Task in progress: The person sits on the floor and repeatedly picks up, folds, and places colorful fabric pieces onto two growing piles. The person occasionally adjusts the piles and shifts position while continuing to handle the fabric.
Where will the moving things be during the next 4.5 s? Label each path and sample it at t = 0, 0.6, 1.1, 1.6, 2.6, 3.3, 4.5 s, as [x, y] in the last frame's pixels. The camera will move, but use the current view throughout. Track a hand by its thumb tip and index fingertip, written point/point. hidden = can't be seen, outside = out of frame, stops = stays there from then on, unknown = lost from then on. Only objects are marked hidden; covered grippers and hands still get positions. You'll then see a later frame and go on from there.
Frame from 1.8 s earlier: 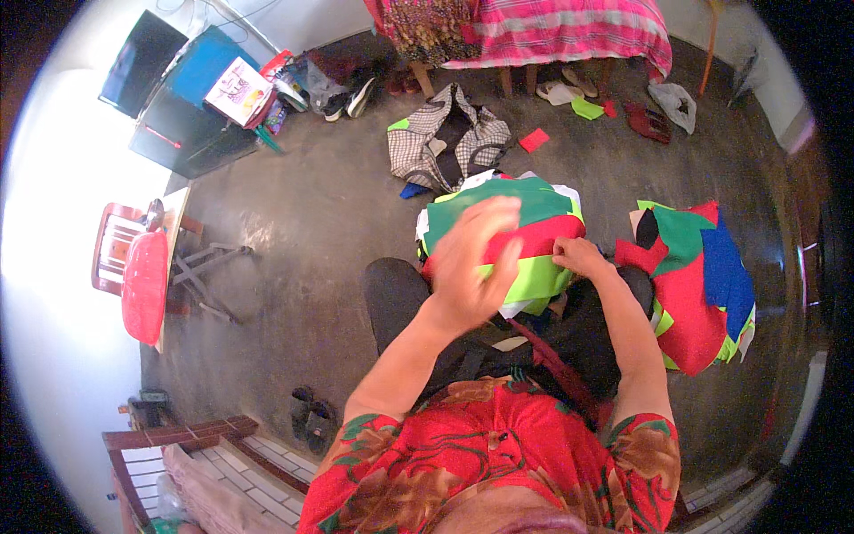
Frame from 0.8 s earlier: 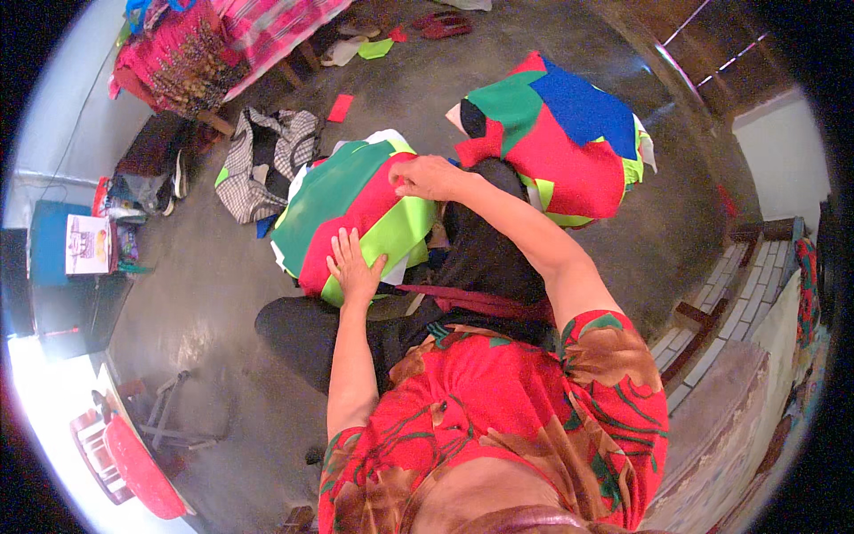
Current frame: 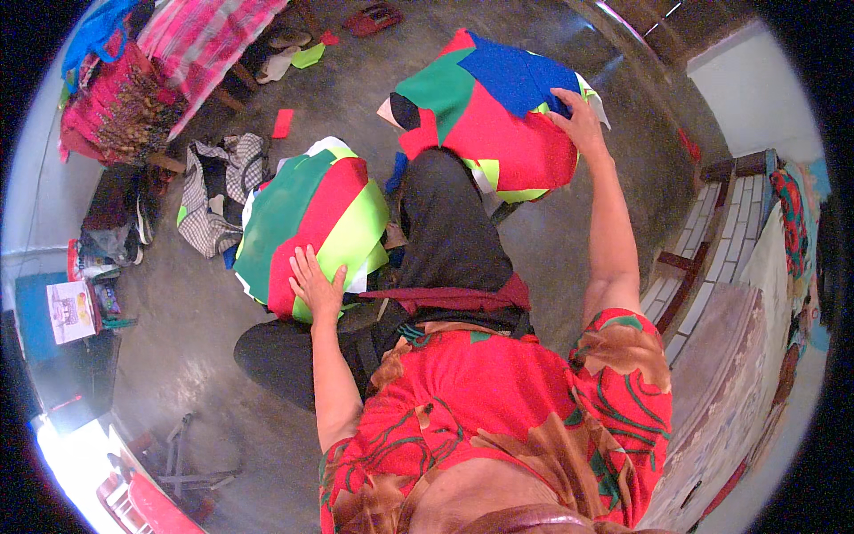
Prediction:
blue fabric piece: [518, 77] [518, 77] [517, 71] [523, 67] [323, 231] [317, 259] [303, 265]
blue fabric piece: hidden hidden hidden hidden [378, 236] [370, 242] [354, 245]
right hand: [551, 113]/[554, 92] [542, 101]/[540, 88] [544, 92]/[546, 85] [553, 86]/[554, 82] [348, 185]/[339, 189] [327, 230]/[335, 235] [319, 234]/[327, 239]

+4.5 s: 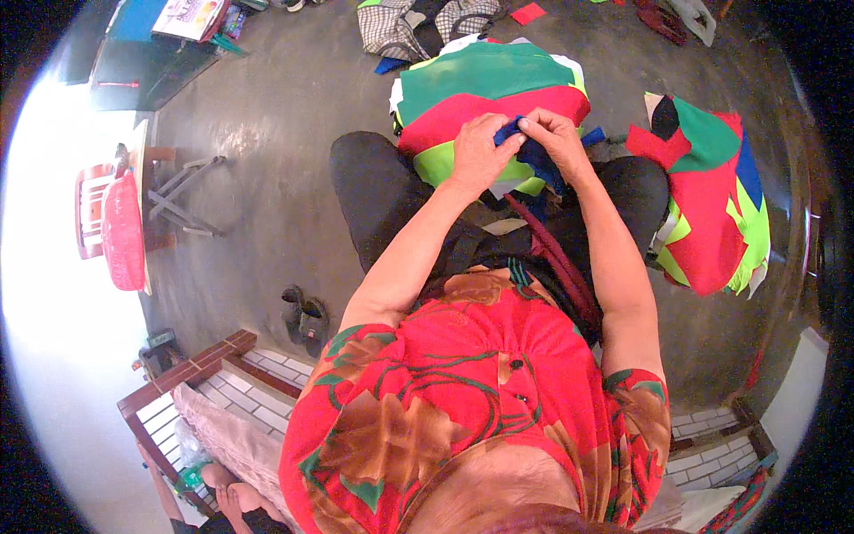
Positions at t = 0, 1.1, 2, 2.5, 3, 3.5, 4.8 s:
blue fabric piece: [508, 132] [439, 92] [442, 90] [426, 89] stops
blue fabric piece: [539, 160] [541, 168] [544, 170] [537, 160] [527, 154] [497, 54] [486, 73]
left hand: [518, 138]/[508, 124] [408, 101]/[395, 97] [452, 112]/[417, 77] [514, 162]/[501, 115] [512, 162]/[516, 149] [498, 48]/[489, 25] [476, 147]/[468, 120]
right hand: [521, 122]/[522, 131] [525, 136]/[526, 128] [531, 136]/[531, 134] [531, 122]/[524, 115] [535, 118]/[529, 106] [552, 106]/[548, 104] [536, 110]/[534, 108]

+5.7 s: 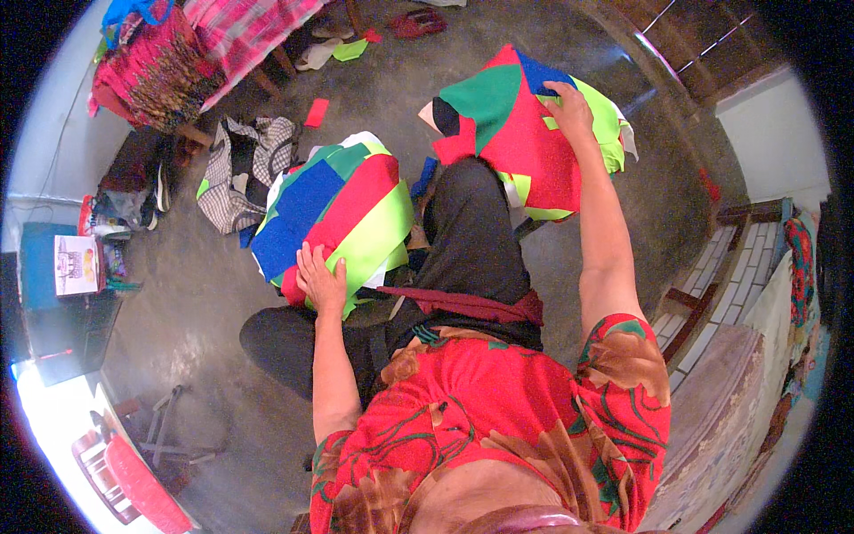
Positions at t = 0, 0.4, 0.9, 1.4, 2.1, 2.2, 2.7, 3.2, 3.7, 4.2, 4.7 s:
small blue fabric piece: [542, 75] [546, 74] [545, 58] [401, 99] [351, 167] [344, 172] stops
neon yellow-green fabric piece: [600, 117] [600, 117] [600, 117] [600, 117] [600, 117] [600, 117] [600, 117] [600, 117] [600, 117] [585, 106] [573, 78]
right hand: [546, 101]/[546, 84] [548, 92]/[551, 88] [563, 55]/[566, 54] [411, 56]/[406, 54] [376, 162]/[382, 149] [373, 167]/[378, 146] [350, 225]/[345, 188] [363, 203]/[354, 174] [567, 123]/[587, 104] [567, 114]/[576, 106] [597, 77]/[584, 75]

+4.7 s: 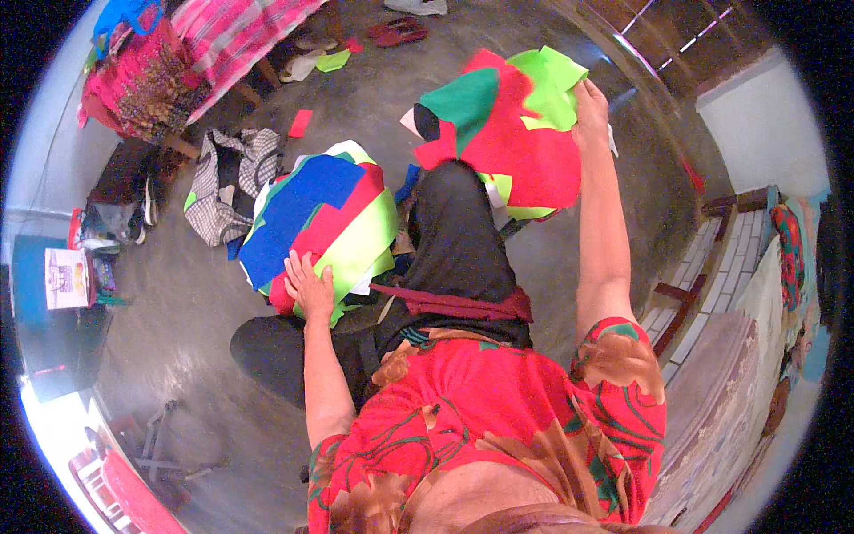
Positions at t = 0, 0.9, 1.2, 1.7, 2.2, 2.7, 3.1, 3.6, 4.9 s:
neon yellow-green fabric piece: [551, 79] [388, 200] [379, 211] [278, 216] [307, 220] stops
left hand: [327, 268]/[306, 253] [352, 260]/[330, 244] [366, 248]/[381, 232] [302, 205]/[285, 198] [311, 248]/[291, 236] [299, 268]/[280, 262] [340, 238]/[334, 232] [337, 221]/[308, 189] [302, 282]/[274, 265]
right hand: [574, 77]/[563, 76] [406, 169]/[390, 168] [399, 177]/[384, 175] [397, 171]/[382, 173] [400, 171]/[386, 174] [396, 176]/[385, 178] [393, 182]/[382, 183] [392, 183]/[383, 177] [385, 192]/[378, 193]

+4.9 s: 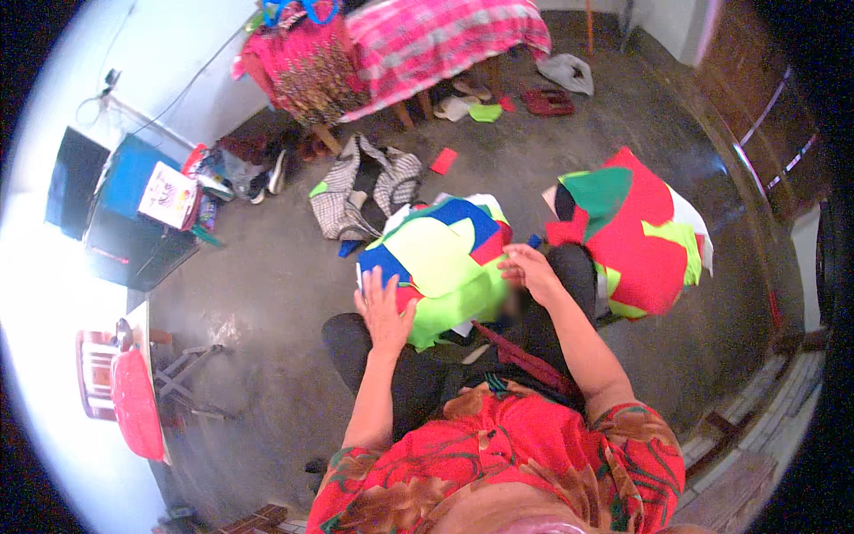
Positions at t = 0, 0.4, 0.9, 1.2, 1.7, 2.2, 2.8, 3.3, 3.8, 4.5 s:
dark green fabric piece: [599, 192] [599, 192] [599, 192] [599, 192] [599, 192] [599, 192] [599, 192] [599, 186] [599, 171] [463, 283]
left hand: [412, 302]/[393, 278] [348, 325]/[334, 317] [350, 322]/[337, 316] [351, 321]/[338, 316] [353, 319]/[340, 314] [354, 321]/[341, 314] [343, 324]/[328, 315] [341, 324]/[328, 316] [343, 320]/[330, 312] [406, 323]/[393, 314]
right hand: [511, 252]/[505, 250] [510, 254]/[504, 252] [514, 254]/[507, 250] [516, 252]/[508, 249] [518, 249]/[511, 247] [513, 261]/[505, 256] [593, 210]/[607, 191] [581, 210]/[594, 193] [617, 190]/[619, 185] [483, 254]/[479, 249]

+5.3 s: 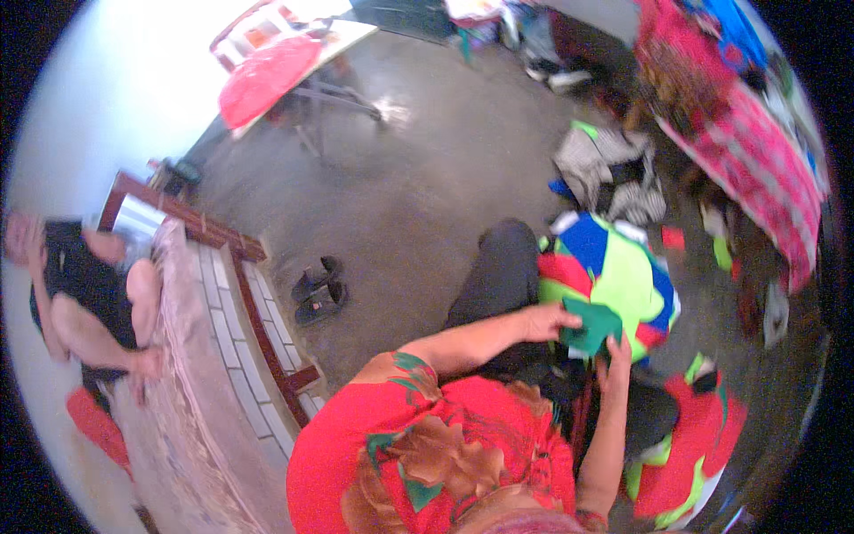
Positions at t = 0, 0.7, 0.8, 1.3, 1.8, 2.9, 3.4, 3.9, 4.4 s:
dark green fabric piece: [590, 327] [618, 209] [618, 209] [596, 252] stops
left hand: [580, 322]/[592, 317] [616, 195]/[620, 183] [615, 195]/[619, 183] [568, 245]/[566, 233] [580, 248]/[577, 220] [591, 281]/[599, 254] [591, 273]/[600, 243] [577, 304]/[596, 260] [577, 318]/[600, 267]
right hand: [608, 336]/[610, 322] [611, 327]/[606, 320] [611, 327]/[606, 320] [607, 330]/[601, 325] [604, 330]/[598, 325] [589, 320]/[584, 315] [628, 332]/[627, 320] [707, 466]/[722, 463] [706, 472]/[709, 472]

